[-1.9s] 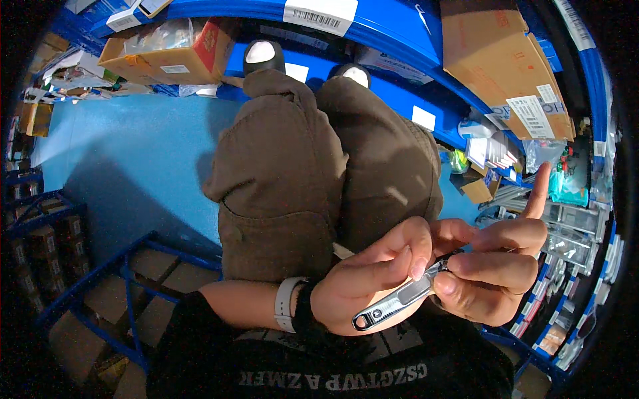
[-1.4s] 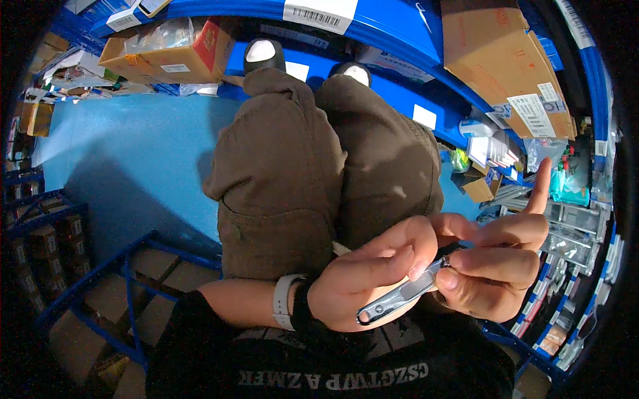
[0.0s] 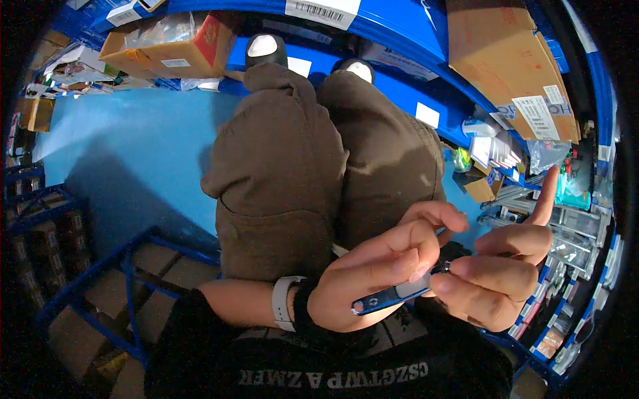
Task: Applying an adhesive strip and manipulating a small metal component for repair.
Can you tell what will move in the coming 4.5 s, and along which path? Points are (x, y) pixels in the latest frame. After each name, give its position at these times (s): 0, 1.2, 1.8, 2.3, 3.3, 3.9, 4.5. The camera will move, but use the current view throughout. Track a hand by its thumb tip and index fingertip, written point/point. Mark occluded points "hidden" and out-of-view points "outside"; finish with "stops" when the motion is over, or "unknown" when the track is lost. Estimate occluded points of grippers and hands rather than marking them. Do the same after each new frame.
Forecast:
metal nail clipper: (399, 292) (398, 323) (428, 301) (405, 301) (385, 308) (384, 315) (387, 309)
left hand: (406, 257)/(418, 278) (405, 293)/(404, 312) (398, 281)/(414, 293) (403, 261)/(411, 275) (398, 266)/(408, 290) (400, 267)/(414, 292) (409, 265)/(434, 277)
right hand: (427, 274)/(441, 278) (428, 280)/(440, 299) (437, 275)/(451, 286) (427, 280)/(435, 290) (408, 278)/(426, 289) (414, 263)/(428, 286) (421, 261)/(436, 285)

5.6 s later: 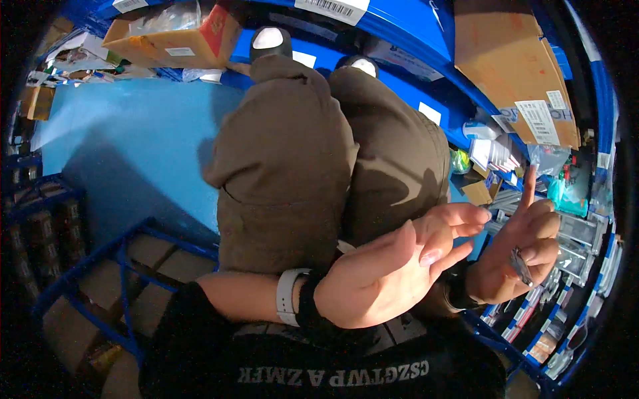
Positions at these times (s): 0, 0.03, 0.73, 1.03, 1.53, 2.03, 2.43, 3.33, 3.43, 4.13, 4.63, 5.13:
metal nail clipper: (520, 266) (520, 266) (515, 268) (513, 270) (511, 267) (498, 279) (461, 291) (430, 294) (428, 295) (417, 301) (416, 312) (410, 324)
left hand: (399, 218)/(428, 266) (395, 217)/(429, 265) (404, 212)/(429, 249) (408, 210)/(426, 254) (410, 212)/(412, 258) (412, 220)/(407, 247) (428, 211)/(431, 244) (439, 269)/(468, 269) (434, 269)/(466, 270) (436, 259)/(447, 276) (424, 288)/(435, 294) (422, 304)/(426, 311)
right hand: (517, 256)/(519, 260) (515, 255)/(518, 260) (509, 262)/(515, 257) (508, 269)/(514, 257) (499, 276)/(512, 256) (491, 293)/(503, 264) (451, 300)/(476, 277) (422, 292)/(456, 281) (419, 292)/(455, 281) (419, 295)/(449, 286) (422, 320)/(462, 290) (417, 328)/(449, 309)

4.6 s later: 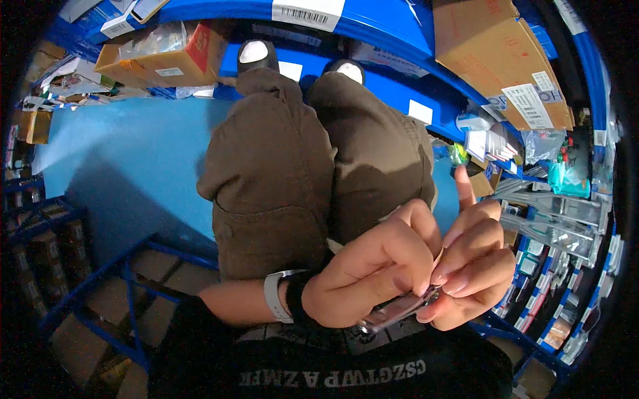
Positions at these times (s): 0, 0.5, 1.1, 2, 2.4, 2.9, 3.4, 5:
metal nail clipper: (399, 310) (396, 322) (424, 297) (405, 326) (409, 319) (496, 274) (459, 285) (373, 277)
left hand: (404, 285)/(418, 292) (406, 302)/(410, 309) (404, 295)/(407, 303) (407, 300)/(413, 316) (419, 297)/(423, 304) (415, 271)/(405, 272) (412, 266)/(405, 265) (370, 284)/(381, 278)
right hand: (407, 319)/(447, 286) (404, 327)/(436, 306) (424, 313)/(453, 290) (405, 337)/(444, 315) (412, 340)/(448, 306) (507, 298)/(501, 274) (465, 315)/(479, 282) (390, 298)/(402, 287)

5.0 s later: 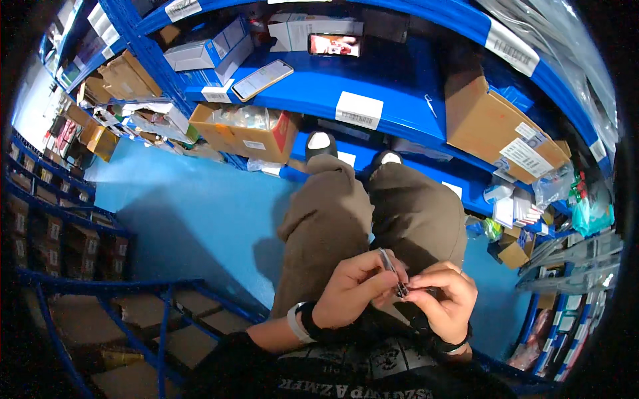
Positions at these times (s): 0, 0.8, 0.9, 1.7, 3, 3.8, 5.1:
metal nail clipper: (395, 279) (330, 95) (335, 99) (349, 93) stops
white dental floss pick: (430, 105) hidden hidden (469, 142) outside (474, 296) (474, 261)
left hand: (392, 278)/(399, 276) (330, 102)/(332, 105) (334, 97)/(335, 99) (355, 145)/(351, 167) (420, 360)/(415, 376) (452, 276)/(451, 298) (464, 280)/(451, 267)
right hand: (407, 296)/(415, 284) (416, 117)/(431, 100) (412, 109)/(431, 92) (475, 151)/(476, 140) (411, 397)/outside (461, 323)/(488, 308) (466, 288)/(477, 270)

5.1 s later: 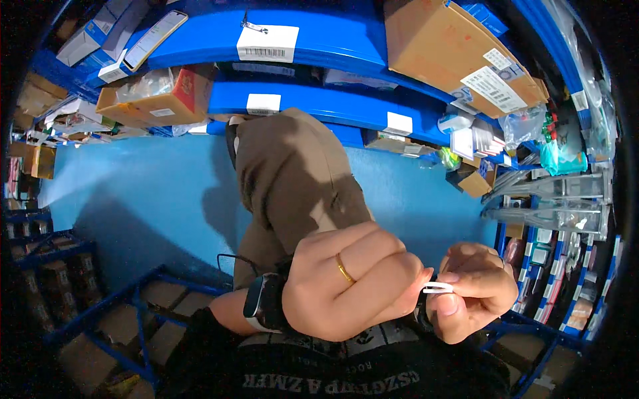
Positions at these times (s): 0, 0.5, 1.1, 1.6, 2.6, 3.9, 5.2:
white dental floss pick: (439, 288) (437, 283) (447, 324) (428, 328) (426, 322) (427, 337) hidden
left hand: (424, 287)/(405, 269) (421, 282)/(402, 267) (395, 248)/(420, 229) (398, 252)/(419, 241) (422, 255)/(422, 245) (423, 289)/(444, 275) (409, 255)/(408, 213)
right hand: (429, 298)/(445, 276) (420, 285)/(438, 272) (431, 362)/(458, 328) (403, 369)/(438, 341) (383, 318)/(433, 312) (389, 342)/(429, 333) (402, 311)/(427, 280)

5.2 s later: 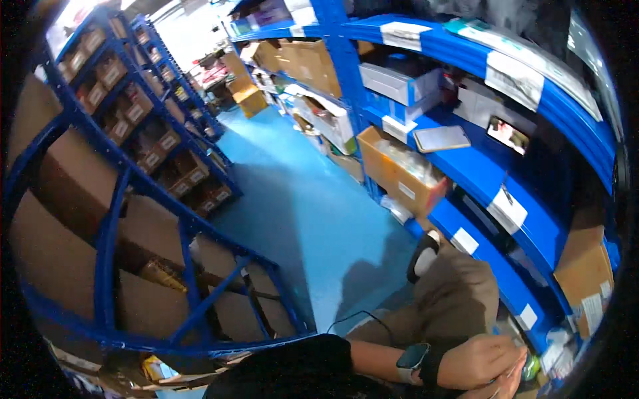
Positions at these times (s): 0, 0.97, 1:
left hand: (502, 371)/(518, 347) (507, 348)/(522, 327) (504, 345)/(520, 325)
right hand: (504, 375)/(516, 369) (513, 353)/(512, 351) (511, 349)/(509, 353)

